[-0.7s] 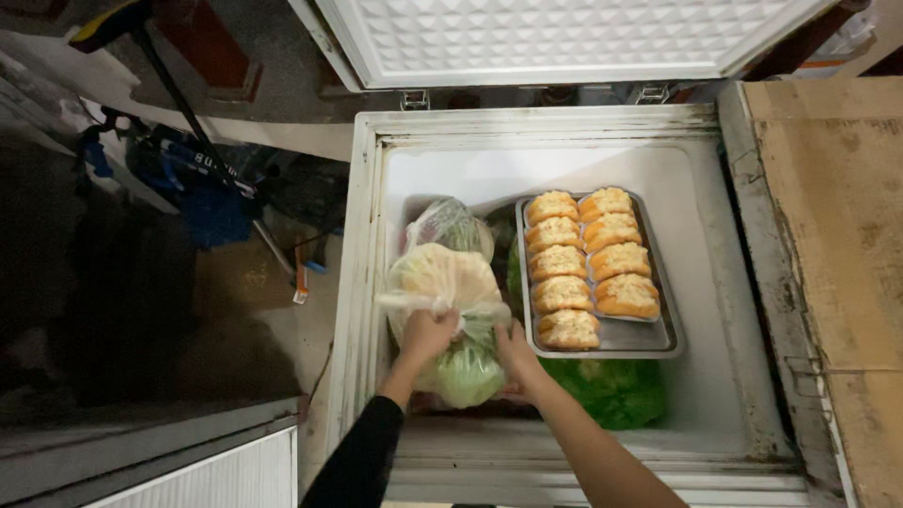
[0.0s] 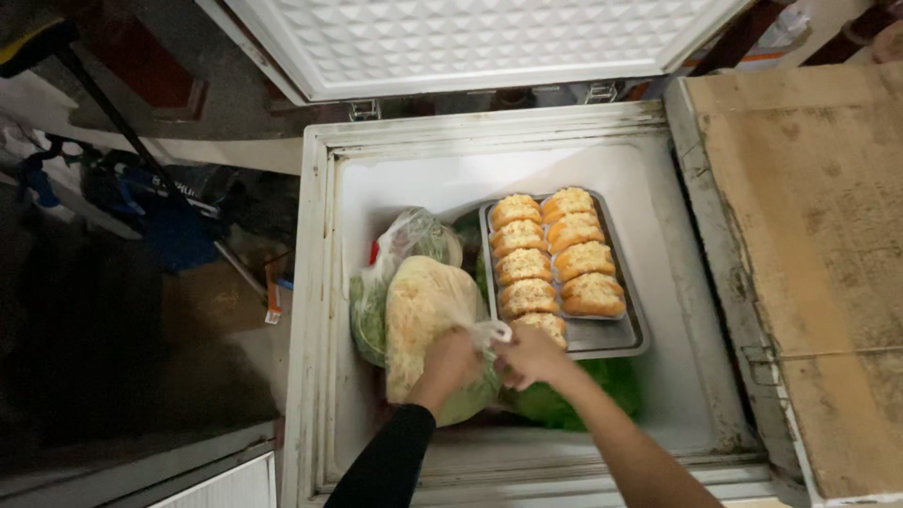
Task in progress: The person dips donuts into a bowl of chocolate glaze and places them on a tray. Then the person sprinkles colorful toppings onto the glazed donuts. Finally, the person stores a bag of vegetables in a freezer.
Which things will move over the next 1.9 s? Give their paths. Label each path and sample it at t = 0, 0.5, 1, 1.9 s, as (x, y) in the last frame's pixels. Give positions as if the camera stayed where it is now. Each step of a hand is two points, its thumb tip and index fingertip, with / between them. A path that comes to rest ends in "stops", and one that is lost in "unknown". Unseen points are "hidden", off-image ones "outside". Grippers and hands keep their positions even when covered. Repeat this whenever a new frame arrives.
clear plastic bag of cabbage: (439, 340) (417, 364) outside outside
white chest freezer lid: (473, 40) (473, 40) (505, 74) (450, 149)
left hand: (477, 354)/(465, 343) (446, 332)/(433, 308) outside (567, 304)/(606, 250)
right hand: (492, 344)/(496, 352) (515, 270)/(501, 267) outside/(890, 143) (815, 293)/(757, 279)

